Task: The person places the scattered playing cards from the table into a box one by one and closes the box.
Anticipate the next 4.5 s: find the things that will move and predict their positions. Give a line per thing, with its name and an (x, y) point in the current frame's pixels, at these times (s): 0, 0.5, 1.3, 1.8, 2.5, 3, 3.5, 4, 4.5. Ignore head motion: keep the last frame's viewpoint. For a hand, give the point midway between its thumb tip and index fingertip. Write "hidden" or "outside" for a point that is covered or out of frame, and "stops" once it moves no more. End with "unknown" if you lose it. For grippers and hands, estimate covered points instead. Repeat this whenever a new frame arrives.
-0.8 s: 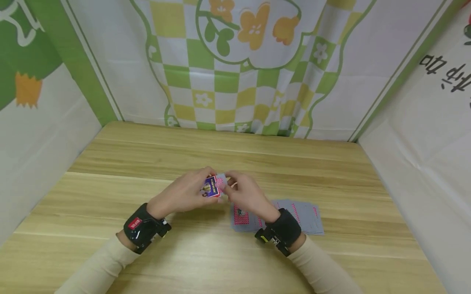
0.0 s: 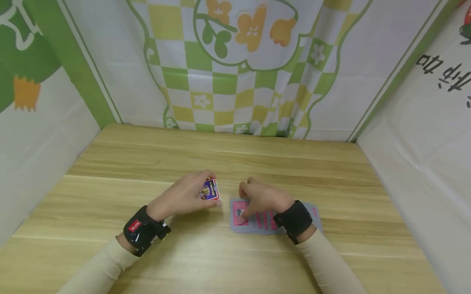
pink-backed playing card: (240, 213) (242, 200) (226, 184) (220, 189) hidden hidden hidden hidden hidden
pink-backed playing card: hidden hidden (242, 214) (242, 214) (242, 211) (244, 204) (233, 185) hidden hidden
right hand: (235, 205) (237, 189) (221, 175) (212, 184) (235, 204) (235, 194) (228, 173) (206, 185) (238, 205)

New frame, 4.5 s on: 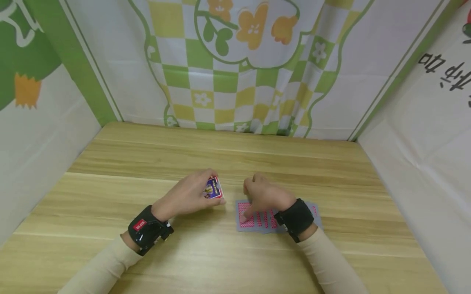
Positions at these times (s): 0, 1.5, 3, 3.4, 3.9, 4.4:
purple playing card box: (213, 189) (214, 190) (229, 179) (231, 183) stops
pink-backed playing card: (246, 214) (226, 185) hidden hidden hidden hidden
pink-backed playing card: hidden (252, 215) (257, 210) (260, 183) (255, 179) (244, 185)
left hand: (216, 188) (218, 191) (233, 182) (235, 187) (235, 187) (235, 182)
right hand: (238, 203) (222, 180) (254, 196) (260, 168) (258, 169) (236, 182)

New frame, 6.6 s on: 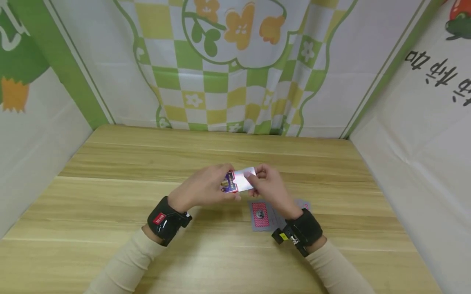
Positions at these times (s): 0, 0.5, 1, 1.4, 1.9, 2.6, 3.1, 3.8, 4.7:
pink-backed playing card: (260, 215) (260, 214) (260, 214) (261, 210) (257, 190) (247, 182) (237, 187) hidden hidden
pink-backed playing card: hidden hidden hidden hidden (265, 215) (265, 215) (265, 215) (263, 212) (258, 188)
right hand: (241, 174) (229, 181) (249, 206) (253, 201) (250, 180) (238, 173) (226, 182) (255, 207) (255, 179)

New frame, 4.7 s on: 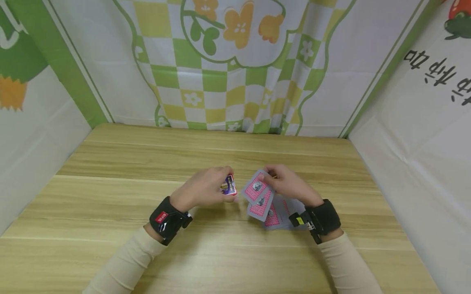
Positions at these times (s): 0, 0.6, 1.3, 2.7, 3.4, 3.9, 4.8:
pink-backed playing card: (256, 187) (264, 194) (252, 180) hidden hidden hidden hidden
pink-backed playing card: (260, 204) (266, 203) (266, 203) (266, 203) (259, 182) (251, 182) (239, 181)
right hand: (254, 178) (259, 183) (250, 171) (253, 198) (250, 170) (246, 168) (228, 179)

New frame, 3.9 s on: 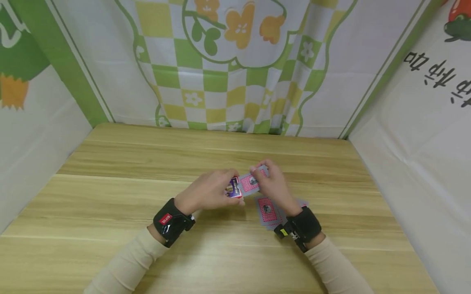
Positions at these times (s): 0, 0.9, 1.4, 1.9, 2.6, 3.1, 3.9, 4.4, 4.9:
pink-backed playing card: (252, 182) (240, 181) hidden hidden hidden hidden hidden hidden hidden
pink-backed playing card: (267, 210) (267, 210) (267, 208) (262, 204) (257, 176) (256, 178) (250, 179) (238, 183) hidden
right hand: (246, 168) (229, 179) (256, 200) (254, 199) (254, 167) (252, 167) (249, 168) (230, 182) (249, 193)

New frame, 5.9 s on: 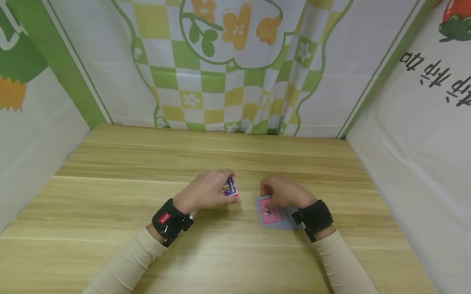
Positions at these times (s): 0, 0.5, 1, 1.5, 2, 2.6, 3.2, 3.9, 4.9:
pink-backed playing card: (267, 211) (265, 204) (255, 181) (243, 182) (240, 188) hidden hidden hidden hidden
pink-backed playing card: hidden (273, 214) (273, 214) (273, 214) (273, 214) (272, 212) (274, 211) (258, 182) (238, 181)
right hand: (257, 202) (257, 192) (249, 169) (238, 174) (232, 182) (263, 201) (264, 199) (257, 173) (230, 176)

